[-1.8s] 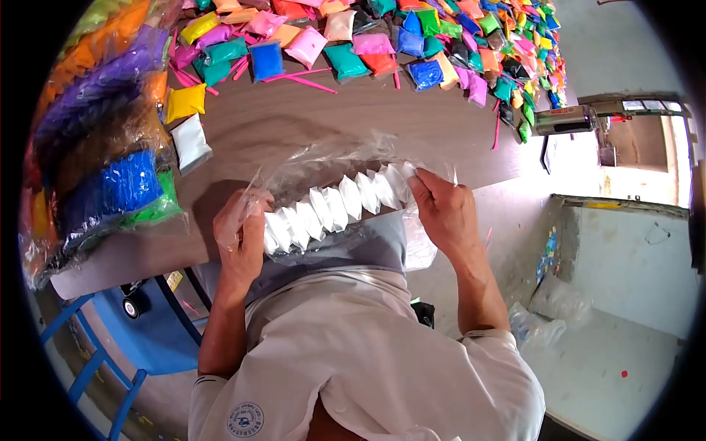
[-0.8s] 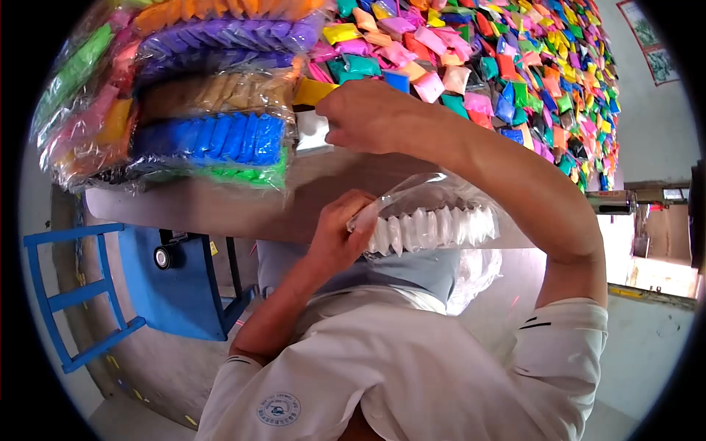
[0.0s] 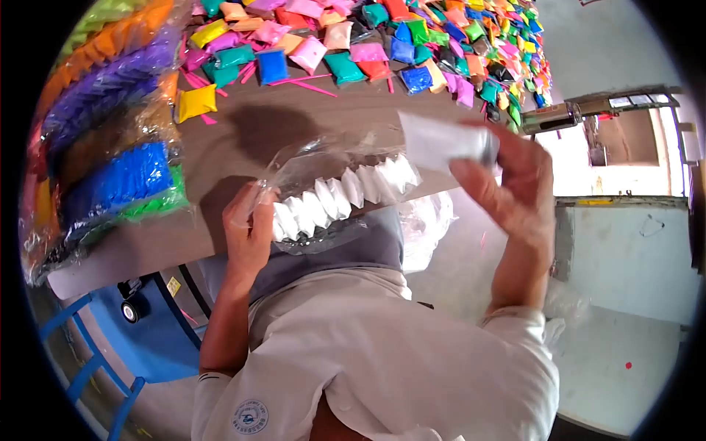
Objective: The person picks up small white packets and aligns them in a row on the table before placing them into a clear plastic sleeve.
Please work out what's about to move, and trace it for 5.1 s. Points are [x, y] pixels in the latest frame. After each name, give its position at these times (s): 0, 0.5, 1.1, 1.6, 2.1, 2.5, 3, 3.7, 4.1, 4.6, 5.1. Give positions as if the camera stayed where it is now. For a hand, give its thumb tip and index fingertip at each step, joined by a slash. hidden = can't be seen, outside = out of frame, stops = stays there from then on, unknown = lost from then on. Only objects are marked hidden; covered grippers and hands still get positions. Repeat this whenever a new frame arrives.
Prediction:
clear plastic sleeve of white packets: [336, 198] [339, 195] [335, 194] [338, 192] [342, 193] [344, 192] [342, 194] [341, 190] [329, 178] [316, 155] [317, 154]
small white packet: [443, 143] [425, 162] [417, 162] [414, 160] [414, 163] [416, 163] [408, 167] [416, 164] hidden hidden hidden
left hand: [265, 195]/[273, 193] [264, 194]/[274, 192] [265, 194]/[274, 193] [266, 194]/[274, 191] [264, 193]/[274, 191] [263, 194]/[274, 189] [265, 192]/[273, 192] [256, 179]/[270, 187] [247, 158]/[262, 175] [223, 124]/[235, 137] [202, 139]/[216, 146]
right hand: [452, 165]/[461, 128] [430, 177]/[436, 160] [424, 168]/[436, 174] [421, 160]/[421, 158] [424, 158]/[423, 162] [432, 155]/[441, 136] [418, 161]/[423, 163] [393, 232]/[409, 194] [367, 185]/[360, 160] [353, 166]/[339, 106] [296, 185]/[274, 145]

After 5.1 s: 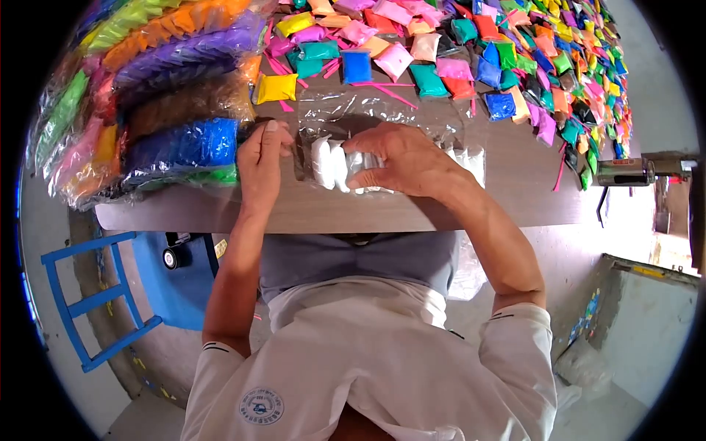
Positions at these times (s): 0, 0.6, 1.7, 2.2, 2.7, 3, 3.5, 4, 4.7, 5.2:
clear plastic sleeve of white packets: [386, 163] [405, 176] [405, 175] [398, 176] [398, 181] [399, 183] [404, 177] stops
left hand: [275, 124]/[289, 134] [347, 147]/[342, 142] [353, 153]/[343, 152] [353, 163]/[340, 153] [344, 164]/[337, 154] [345, 176]/[336, 160] [343, 159]/[337, 155] [340, 157]/[334, 152] stops
right hand: [359, 189]/[346, 145] [369, 172]/[363, 132] [399, 189]/[400, 140] [390, 170]/[390, 154] [366, 185]/[351, 157] [361, 175]/[361, 155] [458, 175]/[468, 143] [472, 164]/[475, 138] [471, 177]/[473, 156] [467, 169]/[468, 160]

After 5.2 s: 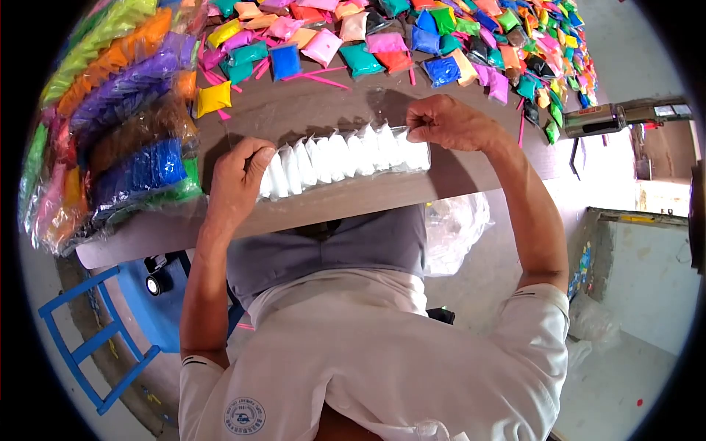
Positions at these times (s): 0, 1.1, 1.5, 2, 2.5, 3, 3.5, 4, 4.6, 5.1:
clear plastic sleeve of white packets: [342, 155] [337, 159] [333, 162] [329, 166] [332, 162] [330, 160] [335, 157] [330, 153] stops
left hand: [271, 150]/[268, 148] [273, 151]/[268, 149] [270, 150]/[268, 152] [268, 148]/[268, 151] [269, 148]/[267, 149] [268, 147]/[268, 151] [275, 133]/[268, 131] [318, 162]/[310, 159] [315, 150]/[303, 150] [314, 150]/[304, 150]
right hand: [411, 140]/[412, 130] [360, 160]/[354, 127] [340, 169]/[335, 134] [315, 163]/[311, 142] [346, 141]/[349, 135] [323, 173]/[324, 141] [322, 167]/[325, 132] [365, 152]/[362, 122] [365, 136]/[361, 119] [318, 107]/[318, 94]

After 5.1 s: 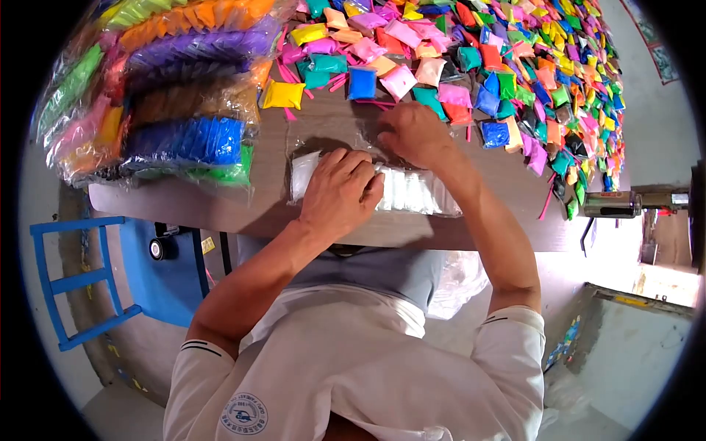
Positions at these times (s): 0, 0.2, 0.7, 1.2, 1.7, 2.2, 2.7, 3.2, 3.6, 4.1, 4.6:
left hand: [375, 179]/[366, 176] [375, 179]/[366, 176] [374, 176]/[368, 172] [284, 137]/[287, 144] [278, 137]/[272, 163] [289, 145]/[293, 165] [285, 167]/[286, 170] [282, 169]/[282, 168] [280, 169]/[283, 170] [281, 169]/[283, 170] [289, 169]/[287, 170]
right hand: [383, 139]/[386, 126] [387, 144]/[387, 139] [393, 175]/[391, 163] [397, 186]/[385, 178] [396, 191]/[359, 178] [395, 195]/[363, 180] [394, 195]/[368, 181] [415, 225]/[420, 209] [487, 173]/[473, 194] [478, 188]/[477, 201] [466, 192]/[463, 199]

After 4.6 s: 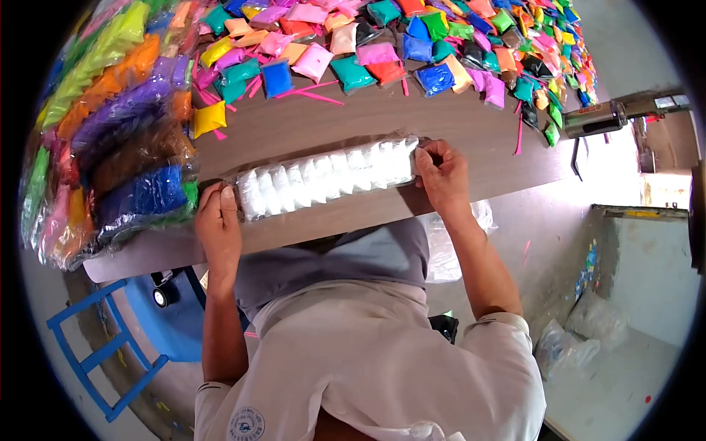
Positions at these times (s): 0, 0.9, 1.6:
clear plastic sleeve of white packets: [328, 179] [310, 181] [301, 171]
left hand: [227, 189]/[229, 189] [222, 191]/[227, 191] [222, 197]/[223, 204]
right hand: [416, 149]/[416, 157] [332, 212]/[321, 175] [333, 188]/[312, 167]

